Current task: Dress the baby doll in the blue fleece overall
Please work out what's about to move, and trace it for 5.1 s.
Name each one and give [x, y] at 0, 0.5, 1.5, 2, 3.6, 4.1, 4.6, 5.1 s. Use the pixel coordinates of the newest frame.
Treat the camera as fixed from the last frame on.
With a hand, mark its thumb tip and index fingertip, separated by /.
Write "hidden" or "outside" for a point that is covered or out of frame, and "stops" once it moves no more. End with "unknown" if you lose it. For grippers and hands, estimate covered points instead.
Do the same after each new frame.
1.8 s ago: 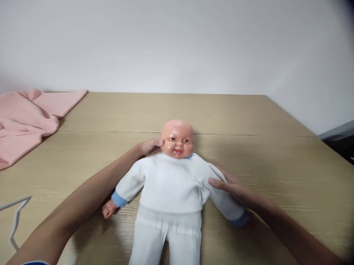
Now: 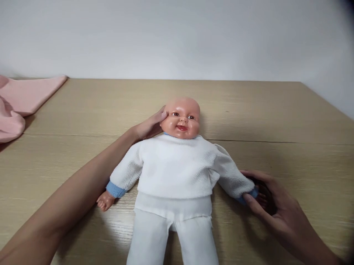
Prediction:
left hand: [168, 110]/[183, 111] [168, 114]/[178, 110] [158, 108]/[161, 107] [127, 131]/[130, 123] outside unknown
right hand: [244, 193]/[241, 175] [244, 193]/[241, 175] [249, 192]/[244, 173] [248, 186]/[243, 172] unknown

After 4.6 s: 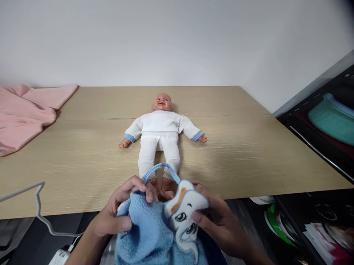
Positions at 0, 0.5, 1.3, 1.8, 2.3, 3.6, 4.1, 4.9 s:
blue fleece overall: [160, 228] [165, 214] [168, 200] [169, 188] [162, 181] [162, 202] [161, 195] [165, 171]
left hand: [129, 224]/[143, 191] [152, 205]/[151, 155] [161, 177]/[167, 176] [152, 180]/[157, 187] [128, 204]/[154, 183] [140, 196]/[141, 180] [142, 199]/[149, 180] [156, 172]/[154, 156]
right hand: [191, 216]/[187, 213] [192, 211]/[208, 217] [177, 205]/[174, 190] [178, 204]/[161, 182] [175, 189]/[153, 180] [157, 196]/[144, 190] [168, 195]/[156, 178] [172, 170]/[164, 155]

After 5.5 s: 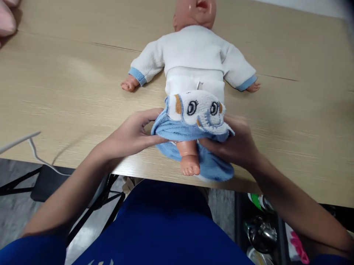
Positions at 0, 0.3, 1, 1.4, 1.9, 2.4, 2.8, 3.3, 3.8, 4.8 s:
blue fleece overall: [194, 134] [190, 131] [202, 141] [212, 149] [220, 143] [216, 151] [214, 139] [212, 136] [212, 140] [212, 146]
left hand: [175, 139]/[169, 134] [174, 141]/[166, 131] [149, 134]/[154, 120] [209, 150]/[223, 107] [223, 131]/[213, 129] [209, 173]/[205, 163] [211, 134]/[220, 132] [218, 146]/[202, 147] [231, 140]/[205, 141] [217, 151]/[219, 140]
right hand: [200, 133]/[210, 137] [191, 139]/[195, 126] [245, 141]/[234, 128] [240, 143]/[235, 132] [249, 135]/[235, 132] [238, 160]/[238, 160] [237, 150]/[231, 152] [230, 130]/[214, 128] [237, 136]/[221, 127] [223, 153]/[229, 144]

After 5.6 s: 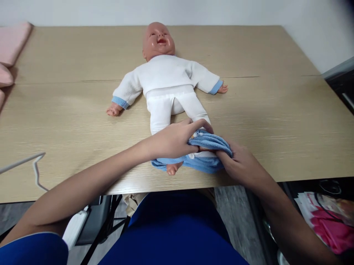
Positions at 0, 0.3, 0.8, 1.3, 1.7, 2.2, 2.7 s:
blue fleece overall: [199, 153] [195, 151] [192, 150] [192, 138] [186, 140] [187, 141] [183, 137]
left hand: [200, 148]/[211, 133] [201, 143]/[219, 124] [196, 144]/[200, 114] [196, 136]/[202, 124] [211, 132]/[199, 130] [165, 153]/[159, 141] [154, 145]/[153, 145]
right hand: [212, 148]/[205, 146] [212, 150]/[205, 141] [210, 154]/[201, 138] [212, 140]/[218, 132] [208, 128]/[203, 122] [204, 126]/[205, 125] [195, 110]/[198, 115]

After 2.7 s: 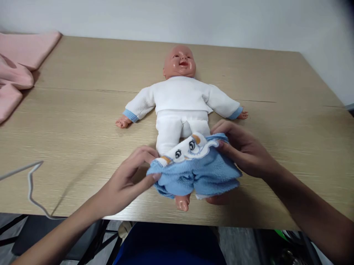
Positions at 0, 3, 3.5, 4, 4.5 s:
baby doll in white clothes: [182, 108] [188, 96] [190, 102] [192, 105] [188, 107]
blue fleece overall: [194, 169] [191, 128] [190, 132] [194, 134] [191, 135]
left hand: [160, 172]/[159, 172] [160, 125]/[163, 124] [164, 114]/[162, 120] [166, 117]/[163, 114] [155, 105]/[155, 109]

